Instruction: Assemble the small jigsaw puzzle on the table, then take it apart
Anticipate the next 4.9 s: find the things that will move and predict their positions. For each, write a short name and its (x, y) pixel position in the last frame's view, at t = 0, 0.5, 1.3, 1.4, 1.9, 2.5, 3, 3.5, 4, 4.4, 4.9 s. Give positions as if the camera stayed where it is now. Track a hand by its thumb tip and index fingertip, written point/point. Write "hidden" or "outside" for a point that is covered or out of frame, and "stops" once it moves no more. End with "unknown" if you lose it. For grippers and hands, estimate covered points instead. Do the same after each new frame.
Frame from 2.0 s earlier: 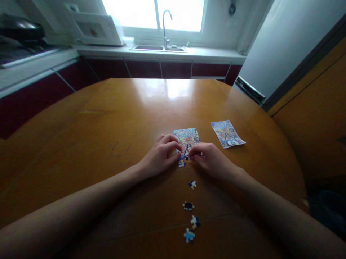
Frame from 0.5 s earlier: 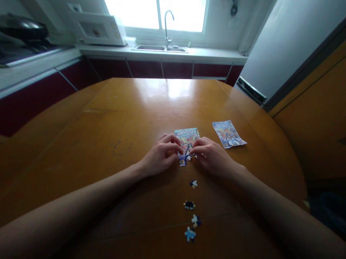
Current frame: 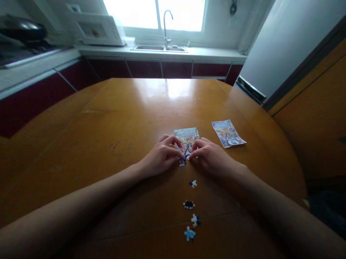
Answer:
light blue puzzle piece: (189, 233) (189, 233) (189, 233) (189, 233) (189, 233) (189, 233) (189, 233) (189, 233) (189, 233) (189, 241) (194, 160)
left hand: (179, 156)/(185, 160) (177, 155)/(185, 162) (182, 163)/(187, 155) (183, 164)/(187, 158) (184, 157)/(184, 162) (183, 157)/(190, 157) (181, 151)/(186, 153) (182, 151)/(185, 155) stops
right hand: (195, 156)/(188, 163) (199, 154)/(189, 159) (209, 139)/(202, 142) (208, 139)/(202, 142) (208, 141)/(201, 144) (202, 157)/(198, 160) (202, 182)/(202, 190) (196, 213)/(200, 215) (188, 232)/(191, 231) (186, 239)/(193, 240) (197, 161)/(191, 161)

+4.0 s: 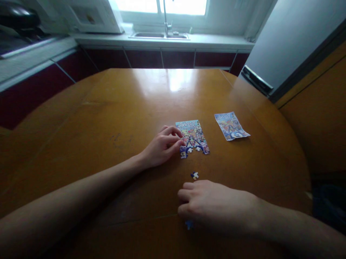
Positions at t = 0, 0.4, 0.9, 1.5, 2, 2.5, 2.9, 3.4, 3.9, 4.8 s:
light blue puzzle piece: (189, 224) (189, 229) (196, 152) (199, 143) (193, 147) stops
left hand: (184, 143)/(185, 147) (184, 143)/(186, 147) (183, 143)/(185, 148) (183, 144)/(186, 148) (185, 153)/(191, 152) (185, 153)/(190, 152) (185, 154)/(192, 150) (185, 155)/(193, 151) (185, 155)/(193, 150) (183, 145)/(191, 143)
right hand: (189, 221)/(192, 220) (187, 227)/(194, 228) (198, 153)/(192, 153) (201, 145)/(195, 143) (197, 147)/(192, 149) (196, 147)/(195, 150) (195, 147)/(195, 150) (204, 148)/(196, 152) (205, 145)/(196, 150) (202, 156)/(202, 159)

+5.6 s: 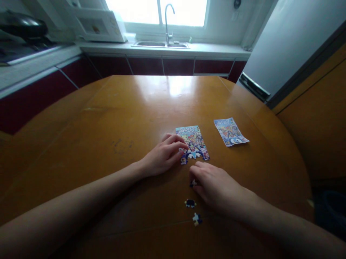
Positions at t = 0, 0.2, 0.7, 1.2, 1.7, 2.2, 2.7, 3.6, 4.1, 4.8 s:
navy and white puzzle piece: (193, 183) (193, 184) (194, 184) (191, 181) (187, 158) (188, 159) (188, 160) (188, 160) (189, 161) hidden
left hand: (184, 152)/(190, 151) (184, 152)/(190, 151) (184, 152)/(190, 151) (183, 153)/(189, 152) (182, 157)/(186, 157) (182, 158)/(187, 157) (180, 152)/(187, 153) (181, 157)/(190, 161) (180, 158)/(191, 161) (177, 155)/(192, 162)
right hand: (198, 185)/(196, 185) (200, 184)/(196, 185) (201, 184)/(196, 183) (197, 179)/(195, 182) (192, 158)/(188, 162) (191, 159)/(188, 162) (201, 148)/(198, 150) (200, 161)/(191, 167) (207, 150)/(201, 156) (193, 211)/(193, 211)

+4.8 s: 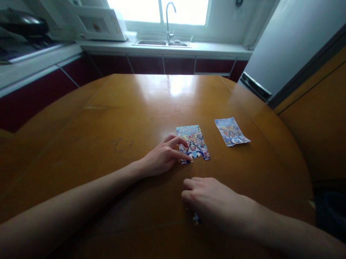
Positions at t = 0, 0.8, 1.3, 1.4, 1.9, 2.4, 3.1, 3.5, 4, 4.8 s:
dark puzzle piece with yellow tabs: (189, 206) (201, 151) (195, 157) (195, 157) (195, 158) (197, 159) (197, 159) (196, 159) (196, 159) hidden
right hand: (193, 210)/(193, 210) (203, 153)/(199, 153) (196, 158)/(196, 160) (196, 158)/(196, 160) (195, 159)/(197, 162) (201, 153)/(202, 156) (200, 160)/(202, 158) (200, 156)/(202, 158) (203, 153)/(204, 155) (199, 216)/(199, 218)

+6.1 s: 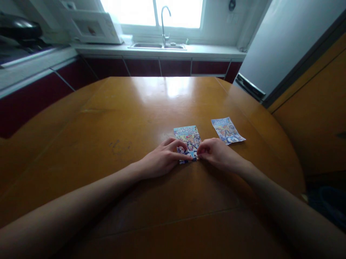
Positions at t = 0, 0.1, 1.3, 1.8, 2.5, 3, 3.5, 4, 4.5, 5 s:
small colorful jigsaw puzzle: (189, 143) (189, 143) (189, 143) (190, 143) (192, 143) (221, 131) (229, 124) (231, 123) (232, 128) (232, 128)
paper reference picture: (228, 131) (228, 131) (228, 131) (223, 129) (222, 127) (253, 125) (254, 120) (256, 125) stops
left hand: (181, 159)/(194, 160) (181, 159)/(194, 160) (181, 159)/(194, 160) (182, 151)/(183, 133) (193, 155)/(195, 139) (225, 138)/(225, 126) (236, 131)/(234, 120) (205, 120)/(205, 112) (173, 148)/(172, 135) (176, 152)/(177, 137)
right hand: (200, 155)/(198, 158) (200, 155)/(198, 159) (198, 155)/(202, 156) (225, 122)/(222, 119) (214, 133)/(214, 125) (246, 128)/(246, 122) (252, 122)/(249, 117) (234, 132)/(229, 117) (181, 146)/(180, 131) (178, 152)/(177, 137)

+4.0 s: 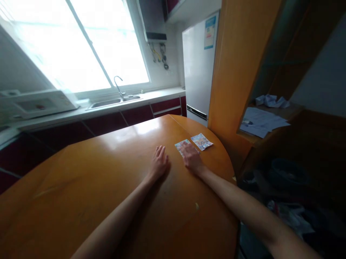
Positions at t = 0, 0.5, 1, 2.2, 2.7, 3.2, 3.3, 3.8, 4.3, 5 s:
left hand: (166, 154)/(164, 147) (144, 190)/(141, 179) (147, 192)/(146, 178) (145, 192)/(146, 180) (140, 204)/(147, 188) (141, 204)/(147, 189) (141, 202)/(147, 188) (141, 202)/(147, 189) (140, 203)/(147, 189) (140, 200)/(146, 189)
right hand: (185, 155)/(179, 146) (149, 185)/(146, 173) (148, 192)/(146, 178) (148, 187)/(147, 176) (155, 179)/(149, 179) (153, 182)/(146, 183) (153, 182)/(146, 184) (154, 182)/(149, 184) (154, 182)/(148, 185) (181, 151)/(185, 144)

